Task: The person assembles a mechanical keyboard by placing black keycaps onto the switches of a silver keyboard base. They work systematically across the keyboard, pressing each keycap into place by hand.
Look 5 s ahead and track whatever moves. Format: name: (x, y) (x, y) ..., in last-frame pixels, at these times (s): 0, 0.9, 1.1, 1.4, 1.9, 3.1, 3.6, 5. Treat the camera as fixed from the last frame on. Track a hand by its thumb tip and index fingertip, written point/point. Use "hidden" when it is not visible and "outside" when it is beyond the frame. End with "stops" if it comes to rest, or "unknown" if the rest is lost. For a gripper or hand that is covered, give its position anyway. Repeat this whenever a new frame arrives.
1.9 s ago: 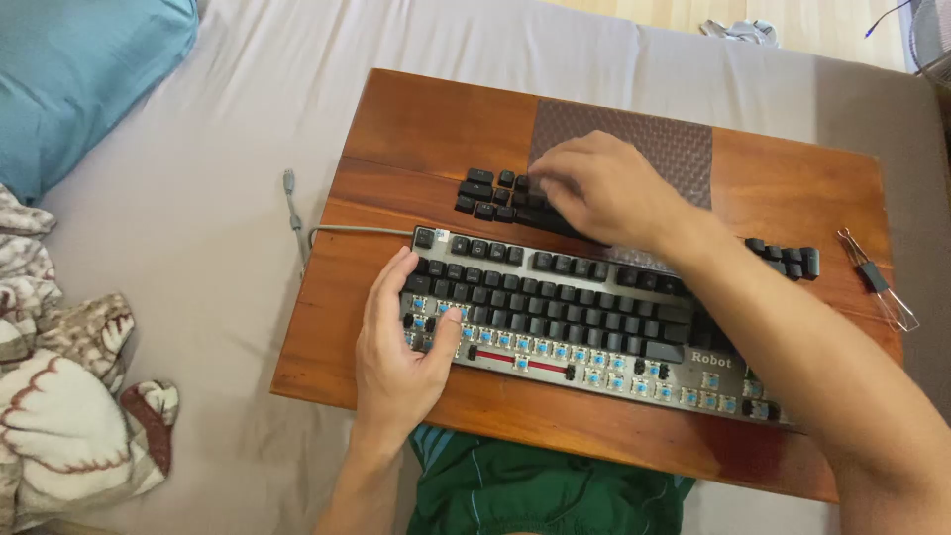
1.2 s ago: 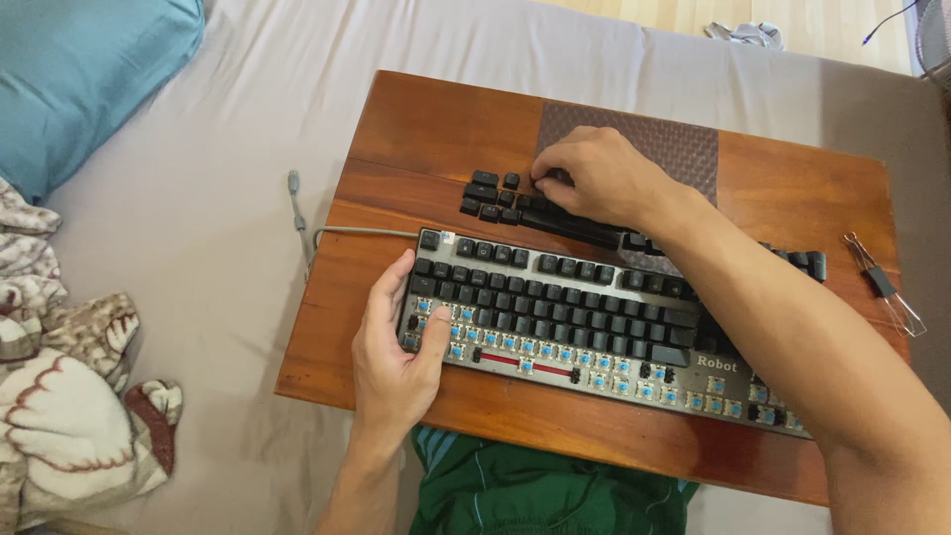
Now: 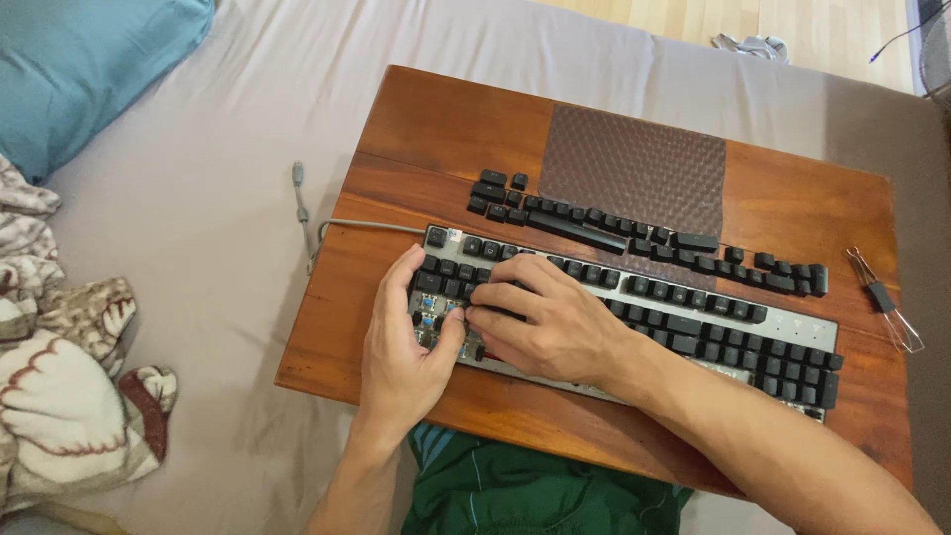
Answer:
black A keycap: (519, 181) (523, 180) (523, 177) hidden hidden (450, 306) stops
black Caps Lock keycap: (492, 177) (492, 177) (492, 177) (492, 177) (492, 177) (492, 177) (501, 166) (423, 299)
left hand: (453, 314)/(420, 251) (442, 313)/(416, 255) (442, 315)/(416, 256) (433, 312)/(418, 251) (437, 311)/(420, 255) (430, 311)/(421, 258) (426, 307)/(402, 251) (411, 295)/(414, 261)
right hand: (474, 324)/(477, 318) (524, 184)/(515, 182) (524, 183)/(524, 176) (503, 203)/(502, 197) (451, 321)/(452, 314) (528, 170)/(500, 167) (516, 179)/(503, 168) (437, 314)/(428, 305)

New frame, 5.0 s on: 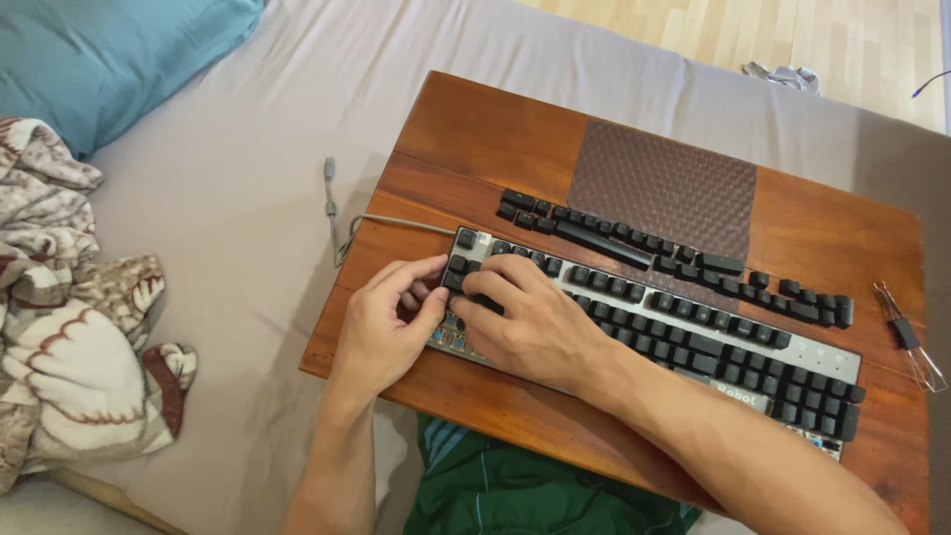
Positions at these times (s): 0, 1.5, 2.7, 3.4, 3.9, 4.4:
wide black Shift keycap: (517, 199) hidden (442, 322) (454, 322) stops
black Z keycap: (542, 207) (542, 207) (542, 207) (542, 207) (524, 197) (511, 235)
left hand: (441, 293)/(446, 261) (420, 302)/(438, 273) (440, 319)/(440, 269) (445, 308)/(437, 273) (446, 306)/(437, 269) (451, 315)/(436, 270)
right hand: (465, 314)/(458, 305) (455, 329)/(456, 316) (463, 332)/(458, 325) (562, 216)/(540, 208) (525, 194)/(521, 191) (512, 203)/(529, 197)

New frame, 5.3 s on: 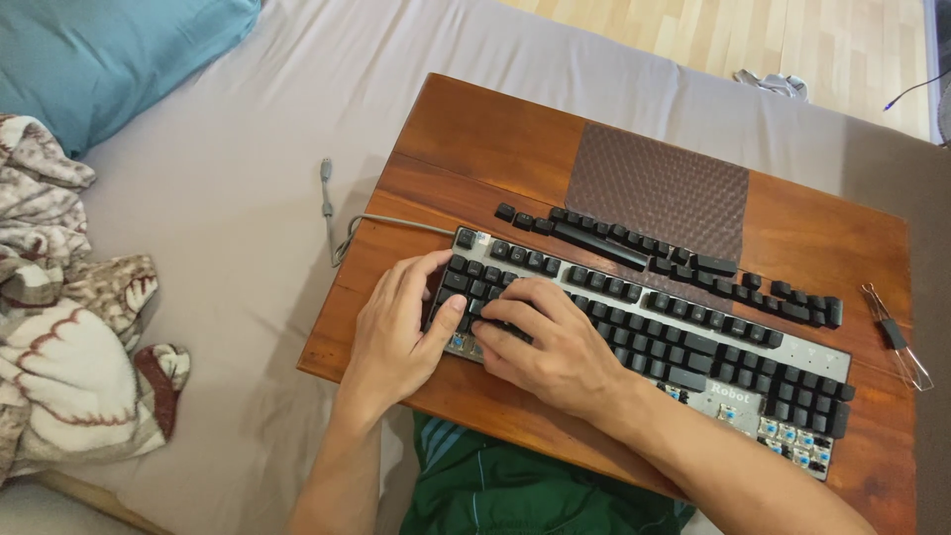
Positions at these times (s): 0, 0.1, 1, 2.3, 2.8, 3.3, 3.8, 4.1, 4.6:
black X keycap: (557, 214) (557, 214) (557, 212) hidden hidden (499, 333) stops
black C keycap: (574, 218) (574, 218) (574, 218) (574, 218) (574, 218) (574, 218) (569, 217) (559, 216) (544, 212)
left hand: (462, 299)/(450, 252) (460, 298)/(449, 252) (482, 334)/(450, 251) (487, 349)/(451, 250) (477, 349)/(452, 252) (501, 360)/(490, 249) (511, 354)/(499, 263) stops
right hand: (472, 340)/(483, 332) (469, 344)/(478, 332) (563, 216)/(556, 209) (505, 345)/(509, 344) (493, 347)/(505, 343) (509, 346)/(510, 340) (575, 224)/(571, 213) (565, 216)/(559, 211) (549, 215)/(537, 207)

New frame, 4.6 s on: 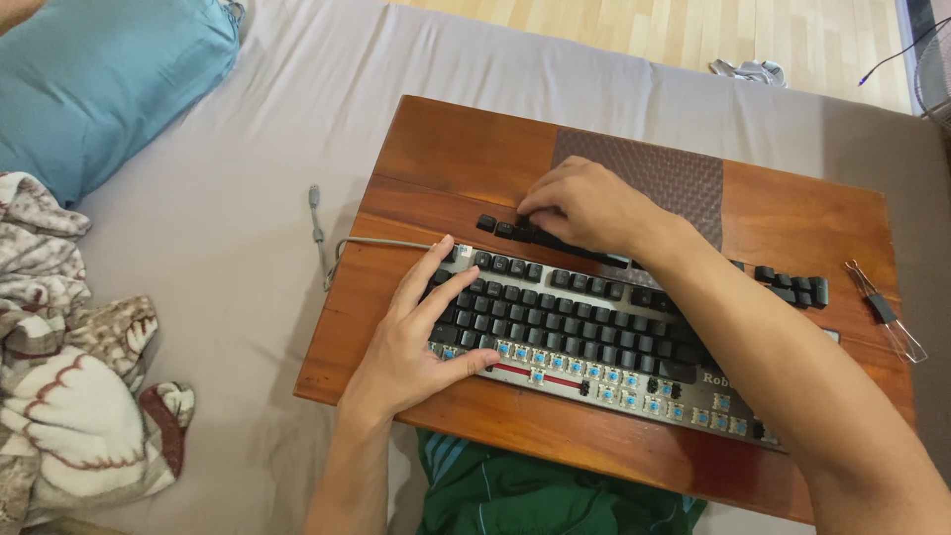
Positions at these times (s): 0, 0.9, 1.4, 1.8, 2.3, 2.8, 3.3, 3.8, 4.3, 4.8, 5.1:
black C keycap: (523, 220) (526, 206) (563, 260) hidden hidden hidden hidden hidden hidden hidden hidden
black V keycap: (568, 227) (568, 227) (568, 227) (568, 227) (568, 227) (568, 227) (568, 227) (568, 227) (570, 230) (552, 291) (536, 344)
left hand: (499, 358)/(477, 273) (499, 360)/(477, 273) (501, 359)/(480, 273) (498, 358)/(479, 273) (498, 358)/(479, 273) (493, 365)/(481, 274) (491, 366)/(481, 274) (556, 229)/(575, 218) (571, 229)/(580, 225) (544, 341)/(559, 328) (531, 363)/(541, 357)
right hand: (528, 223)/(516, 216) (533, 206)/(520, 204) (574, 270)/(559, 246) (513, 365)/(501, 352) (515, 360)/(510, 357) (512, 368)/(495, 359) (510, 364)/(494, 355) (521, 353)/(499, 355) (520, 366)/(508, 359) (598, 338)/(598, 332) (586, 336)/(587, 331)

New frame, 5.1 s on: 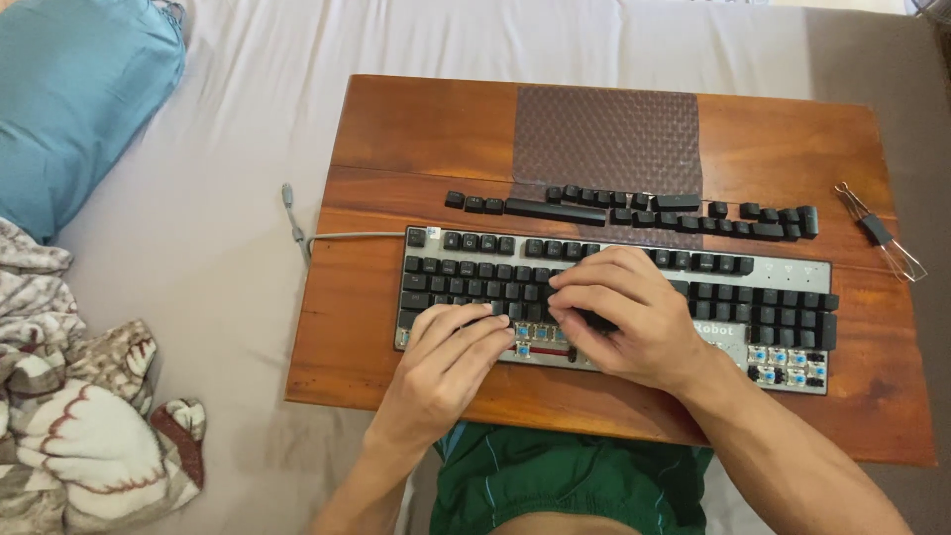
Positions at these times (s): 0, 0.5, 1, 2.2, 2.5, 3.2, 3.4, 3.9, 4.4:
black B keycap: (553, 193) (553, 193) (551, 194) (520, 328) stops
black N keycap: (571, 192) (571, 192) (571, 192) (571, 192) (571, 192) (571, 192) (569, 193) (562, 218) (555, 256)
left hand: (501, 342)/(511, 335) (500, 350)/(504, 333) (498, 348)/(504, 334) (502, 349)/(497, 323) (501, 359)/(496, 354) (518, 370)/(518, 365) (519, 371)/(516, 366) (519, 368)/(516, 358) (537, 362)/(537, 362)
right hand: (553, 308)/(553, 302) (600, 238)/(602, 234) (563, 194)/(558, 188) (517, 354)/(521, 334) (517, 344)/(517, 331) (557, 273)/(546, 262) (576, 194)/(575, 187) (564, 220)/(561, 214) (537, 349)/(547, 335)

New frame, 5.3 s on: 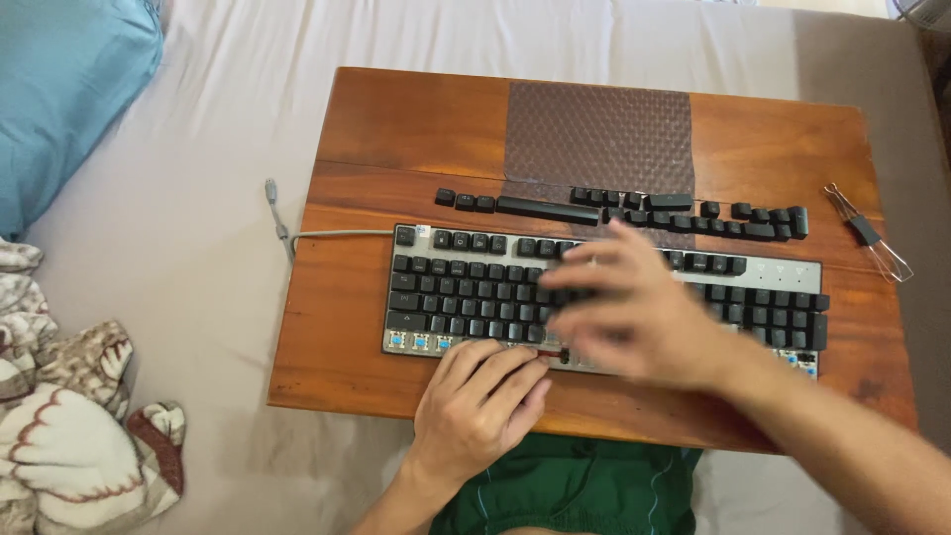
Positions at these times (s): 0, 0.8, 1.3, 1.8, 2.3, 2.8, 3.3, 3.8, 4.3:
black M keycap: (580, 195) (577, 189) (569, 251) (558, 332) stops
black comma keycap: (597, 196) (597, 196) (597, 196) (597, 196) (597, 196) (596, 197) (597, 194) (589, 254) (579, 336)
left hand: (544, 374)/(541, 364) (540, 373)/(543, 363) (566, 376)/(561, 361) (553, 363)/(554, 368) (554, 363)/(558, 365) (572, 374)/(583, 371) stops
right hand: (567, 346)/(554, 332) (576, 188)/(573, 189) (562, 351)/(570, 334) (553, 350)/(562, 339) (561, 349)/(554, 339) (611, 201)/(602, 194) (600, 195)/(597, 189) (582, 356)/(593, 348) (578, 355)/(585, 342)

